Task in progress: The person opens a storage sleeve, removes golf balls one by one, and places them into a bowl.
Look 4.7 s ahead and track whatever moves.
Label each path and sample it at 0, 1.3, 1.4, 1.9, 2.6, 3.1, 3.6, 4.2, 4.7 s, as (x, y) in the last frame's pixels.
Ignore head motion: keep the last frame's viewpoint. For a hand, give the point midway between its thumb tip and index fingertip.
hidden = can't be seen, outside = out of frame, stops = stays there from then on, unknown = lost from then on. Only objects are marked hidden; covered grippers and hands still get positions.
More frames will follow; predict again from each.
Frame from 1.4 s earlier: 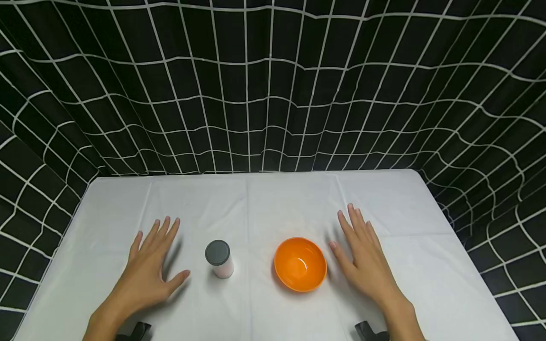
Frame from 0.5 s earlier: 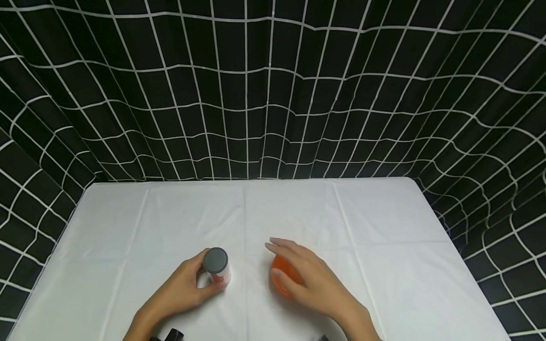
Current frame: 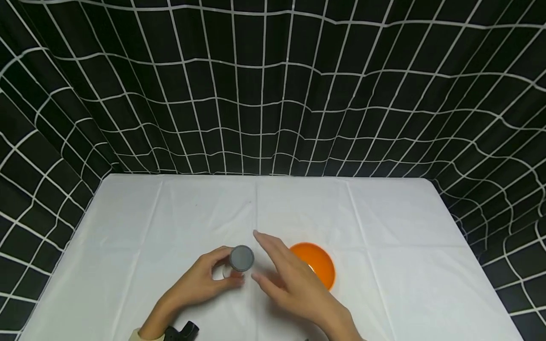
clear plastic storage sleeve: (235, 270) (236, 270) (236, 270) (233, 269) (228, 262) (221, 257) (214, 255) (213, 255) (217, 249)
dark gray round cap: (241, 258) (260, 269) (259, 275) (257, 271) (269, 259) (255, 267) (238, 276) (242, 281) (242, 281)
blue golf ball: hidden (246, 269) (246, 270) (243, 268) (239, 258) (233, 253) (226, 251) (224, 251) (229, 244)
orange golf ball: hidden (233, 268) (233, 269) (230, 267) (224, 262) (217, 257) (211, 255) (209, 255) (212, 250)
orange golf ball: hidden (218, 271) (218, 271) (215, 270) (211, 266) (206, 262) (199, 260) (197, 259) (200, 255)
left hand: (259, 261) (255, 261) (255, 262) (252, 260) (248, 255) (243, 251) (237, 248) (235, 248) (238, 243)
right hand: (267, 247) (266, 264) (267, 267) (265, 264) (277, 253) (267, 261) (250, 265) (253, 270) (252, 265)

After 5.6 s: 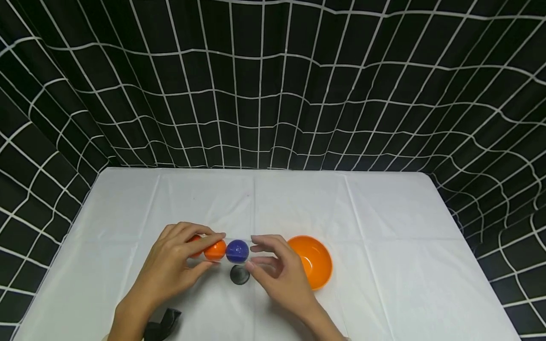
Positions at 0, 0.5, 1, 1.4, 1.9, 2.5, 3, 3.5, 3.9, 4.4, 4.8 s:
blue golf ball: (237, 251) (236, 251) (247, 253) (260, 247) (288, 240) (300, 248) (302, 250) (301, 251) (299, 264) stops
orange golf ball: (215, 249) (214, 247) (227, 250) (215, 248) stops
right hand: (263, 245) (263, 246) (262, 247) (272, 242) (298, 237) (307, 245) (308, 248) (309, 248) (306, 240) (291, 235) (281, 237)

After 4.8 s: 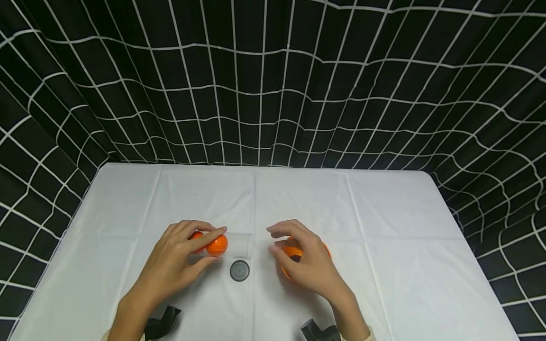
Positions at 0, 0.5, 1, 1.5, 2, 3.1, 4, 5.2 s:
orange golf ball: (217, 243) (215, 240) (241, 243) (251, 244) (259, 244) (296, 237) (311, 242) (310, 255)
orange golf ball: (197, 242) (195, 236) (216, 240) (227, 242) (196, 241) stops
right hand: (281, 235) (266, 237) (262, 237) (265, 236) (269, 240) (303, 235) (315, 239) (316, 240)

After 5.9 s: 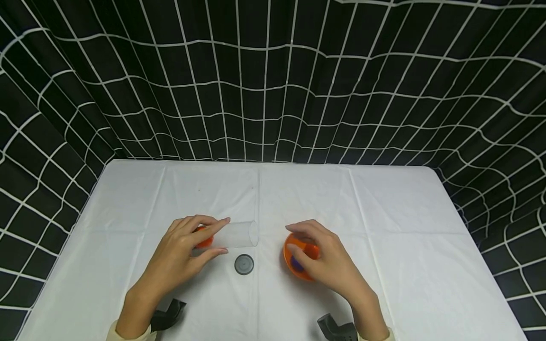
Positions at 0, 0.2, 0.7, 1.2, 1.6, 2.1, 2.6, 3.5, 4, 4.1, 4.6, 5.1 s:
orange golf ball: (203, 237) (201, 234) (196, 229) (201, 231) (220, 235) (246, 238) (257, 241) (288, 231) (297, 237) (297, 238) (299, 241) (298, 248)
right hand: (298, 233) (289, 234) (271, 234) (267, 236) (267, 235) (267, 235) (269, 235) (295, 229) (302, 233) (303, 234) (305, 237) (307, 233)

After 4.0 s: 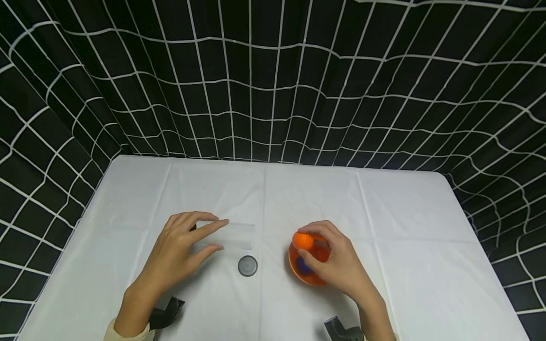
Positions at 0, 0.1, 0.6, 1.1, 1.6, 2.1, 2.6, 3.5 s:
clear plastic storage sleeve: (223, 235) (223, 235) (223, 235) (224, 235) (226, 234) (223, 232) (216, 232) (205, 242)
orange golf ball: (303, 241) (303, 241) (305, 245) (304, 252) stops
left hand: (241, 229) (241, 229) (243, 230) (243, 230) (243, 230) (240, 228) (237, 226) (228, 235)
right hand: (309, 237) (309, 238) (311, 241) (313, 237) (319, 232) (321, 231) (323, 230) (332, 230)

